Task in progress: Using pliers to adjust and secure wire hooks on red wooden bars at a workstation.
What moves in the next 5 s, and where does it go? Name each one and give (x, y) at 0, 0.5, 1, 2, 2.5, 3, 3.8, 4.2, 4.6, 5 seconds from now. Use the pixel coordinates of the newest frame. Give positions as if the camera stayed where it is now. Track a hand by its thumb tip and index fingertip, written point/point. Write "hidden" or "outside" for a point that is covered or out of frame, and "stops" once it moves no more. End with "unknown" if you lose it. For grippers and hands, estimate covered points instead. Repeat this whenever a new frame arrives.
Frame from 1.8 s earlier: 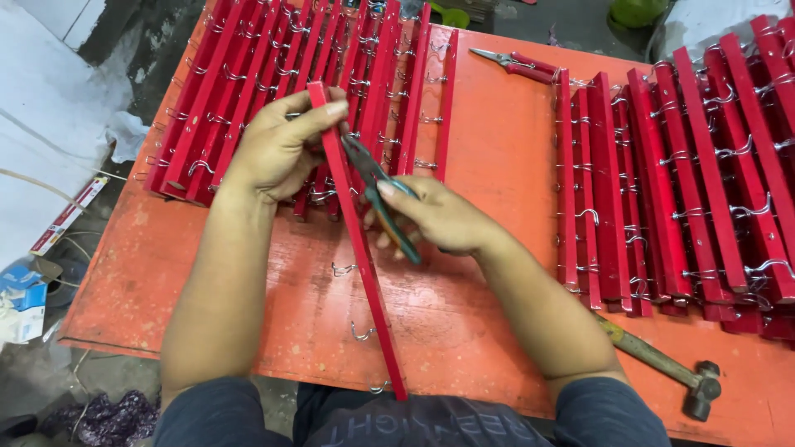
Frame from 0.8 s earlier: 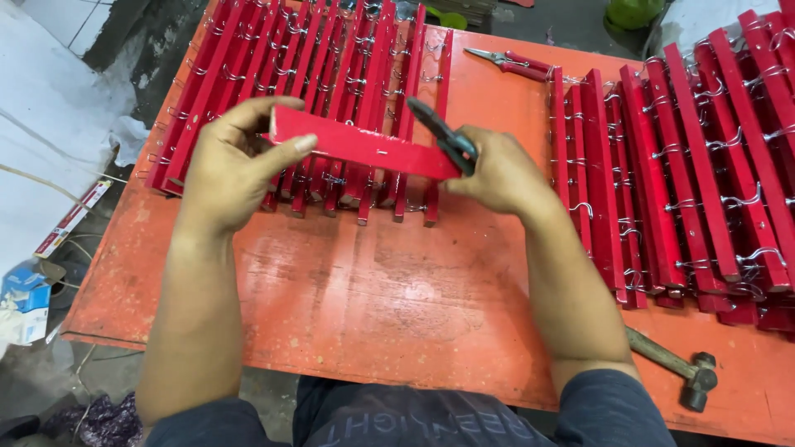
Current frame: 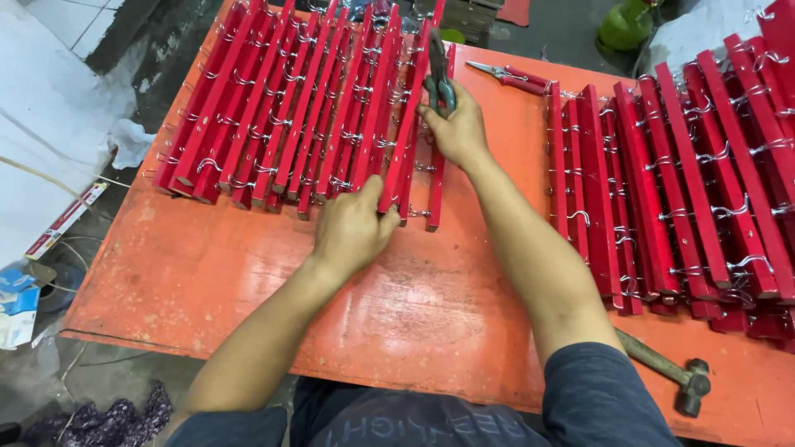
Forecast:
teal-handled pliers: (440, 77) (432, 96) (459, 123) (578, 163) (567, 168) (572, 155) (590, 145) (568, 132) (485, 113) (418, 140)
red wooden bar with hooks: (558, 176) (558, 176) (558, 176) (578, 170) (601, 170) (585, 156) (582, 143) (547, 148) (444, 150) (374, 178)
left hand: (388, 210)/(376, 202) (400, 203)/(388, 192) (409, 199)/(391, 169) (567, 198)/(550, 198) (573, 188)/(560, 199) (563, 178)/(542, 186) (527, 176)/(531, 190) (485, 193)/(500, 197) (384, 161)/(390, 177) (324, 52)/(323, 13)
right hand: (421, 108)/(427, 85) (414, 105)/(421, 98) (443, 135)/(449, 129) (581, 185)/(590, 178) (570, 188)/(582, 180) (571, 172)/(574, 164) (571, 134)/(571, 139) (542, 117)/(539, 126) (450, 121)/(455, 118) (386, 166)/(397, 156)

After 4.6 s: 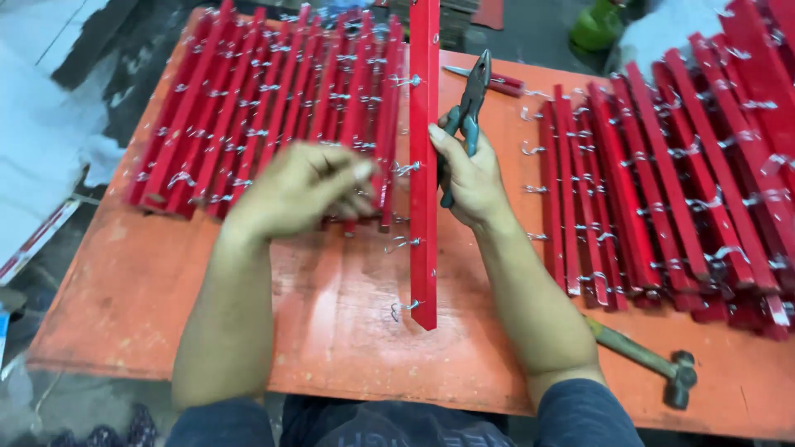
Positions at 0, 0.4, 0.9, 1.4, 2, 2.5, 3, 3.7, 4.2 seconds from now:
teal-handled pliers: (467, 118) (401, 146) (405, 154) (403, 170) (387, 190) (425, 166) (431, 160) stops
red wooden bar with hooks: (424, 155) (365, 184) (382, 191) (379, 215) (366, 243) (371, 260) stops
left hand: (366, 168)/(374, 184) (303, 62)/(300, 24) (309, 50)/(318, 20) (308, 5)/(370, 50) (323, 55)/(352, 88) (362, 104)/(365, 116) (377, 111)/(378, 119) (381, 116)/(384, 120) (374, 112)/(378, 120)
right hand: (433, 127)/(437, 124) (370, 173)/(381, 163) (381, 187)/(395, 179) (378, 208)/(392, 192) (371, 235)/(378, 216) (434, 168)/(417, 183) (440, 160)/(427, 181) (446, 157)/(447, 179) (428, 138)/(453, 187)

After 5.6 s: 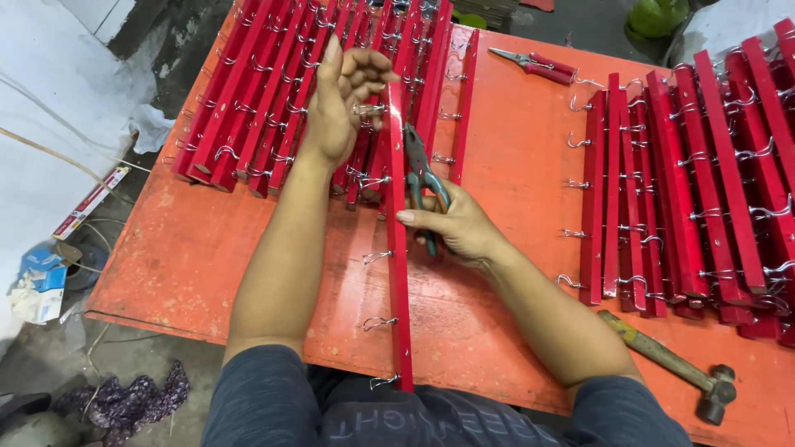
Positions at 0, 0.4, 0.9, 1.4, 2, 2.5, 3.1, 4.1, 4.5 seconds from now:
teal-handled pliers: (421, 181) (432, 173) (431, 175) (484, 195) (479, 204) (441, 207) (415, 203) (420, 100) (418, 98)
red wooden bar with hooks: (399, 236) (404, 230) (406, 231) (404, 239) (410, 246) (394, 229) (384, 211) (390, 141) (386, 141)
left hand: (327, 47)/(386, 64) (341, 105)/(399, 115) (362, 95)/(413, 101) (410, 139)/(428, 103) (425, 157)/(436, 109) (387, 124)/(395, 87) (349, 79)/(392, 76) (345, 98)/(377, 75) (349, 116)/(375, 68)
right hand: (400, 216)/(404, 193) (408, 209)/(414, 182) (407, 211)/(414, 183) (489, 196)/(475, 211) (489, 203)/(472, 220) (447, 186)/(444, 230) (422, 198)/(409, 220) (388, 127)/(393, 108) (384, 121)/(394, 110)

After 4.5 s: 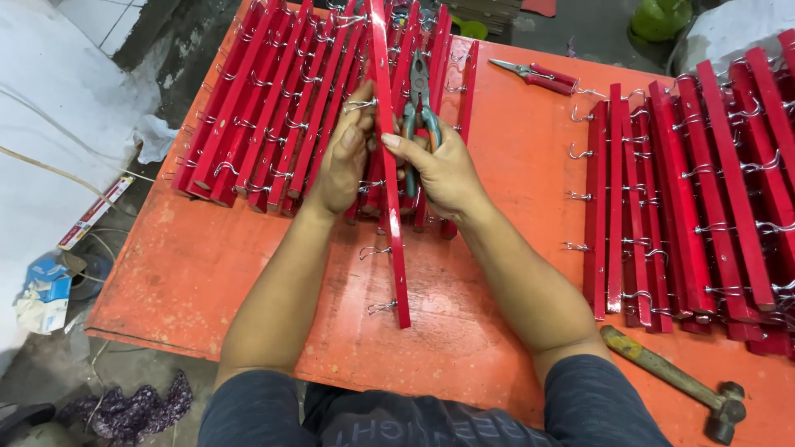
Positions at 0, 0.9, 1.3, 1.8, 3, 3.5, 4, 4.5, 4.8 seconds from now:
teal-handled pliers: (420, 112) (422, 118) (452, 195) (452, 196) (416, 224) (439, 172) (443, 133) (467, 128) (489, 108)
red wooden bar with hooks: (388, 155) (385, 150) (380, 154) (386, 158) (381, 156) (382, 152) (415, 158) (461, 154) (420, 119)
left hand: (350, 132)/(376, 82) (366, 144)/(367, 82) (373, 152)/(363, 81) (403, 174)/(381, 80) (375, 141)/(359, 81) (354, 113)/(364, 81) (372, 101)/(385, 92) (410, 163)/(412, 120) (420, 160)/(394, 127)
right hand: (385, 136)/(396, 123) (410, 132)/(410, 126) (461, 184)/(445, 190) (461, 194)/(452, 204) (409, 223)/(407, 249) (426, 184)/(432, 191) (446, 165)/(429, 141) (478, 127)/(450, 148) (509, 91)/(465, 101)

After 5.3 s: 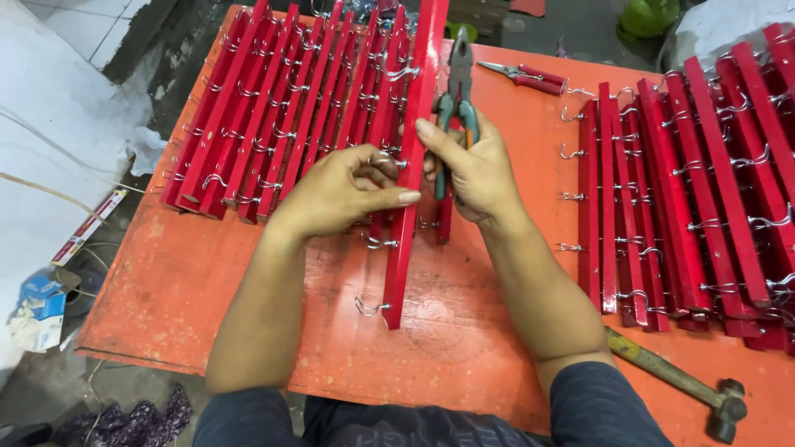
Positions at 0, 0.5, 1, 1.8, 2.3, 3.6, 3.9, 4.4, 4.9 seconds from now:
teal-handled pliers: (457, 102) (411, 138) (407, 146) (396, 156) (429, 159) (403, 206) (396, 214) (414, 144) (411, 143)
red wooden bar with hooks: (414, 161) (377, 163) (374, 177) (367, 195) (361, 195) (358, 196) (361, 197) (378, 185) (384, 191)
left hand: (410, 200)/(394, 176) (338, 106)/(342, 112) (335, 96)/(362, 97) (379, 152)/(370, 121) (372, 161)/(360, 128) (369, 166)/(360, 129) (374, 160)/(366, 127) (390, 144)/(373, 117) (264, 9)/(342, 30)
right hand: (419, 121)/(431, 110) (378, 171)/(386, 146) (378, 181)/(384, 156) (366, 197)/(375, 166) (430, 165)/(415, 166) (409, 180)/(402, 230) (399, 195)/(385, 227) (393, 174)/(393, 149) (380, 191)/(390, 151)

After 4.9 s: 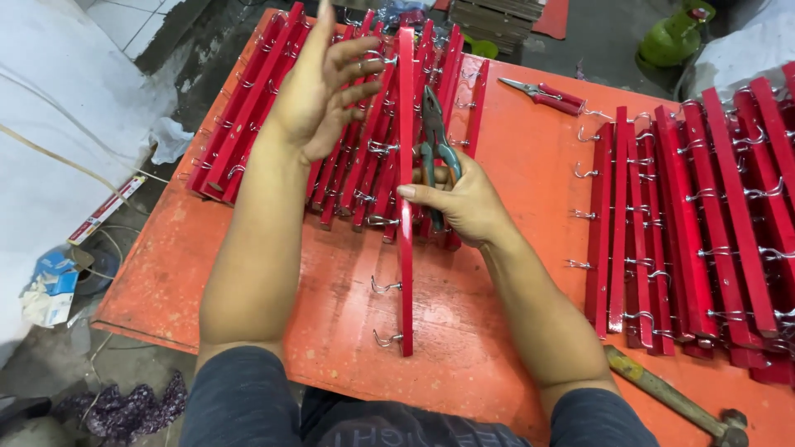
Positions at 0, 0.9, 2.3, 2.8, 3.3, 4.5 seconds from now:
teal-handled pliers: (436, 149) (419, 155) (464, 119) (430, 155) (399, 165) (473, 182)
red wooden bar with hooks: (406, 192) (392, 212) (387, 223) (371, 229) (371, 226) (408, 164)
left hand: (320, 14)/(382, 38) (409, 77)/(408, 52) (400, 106)/(400, 70) (392, 104)/(396, 71) (392, 98)/(394, 74) (342, 91)/(331, 20)
right hand: (403, 192)/(414, 155) (388, 210)/(405, 175) (451, 105)/(479, 140) (438, 123)/(440, 192) (414, 137)/(395, 191) (447, 238)/(462, 208)

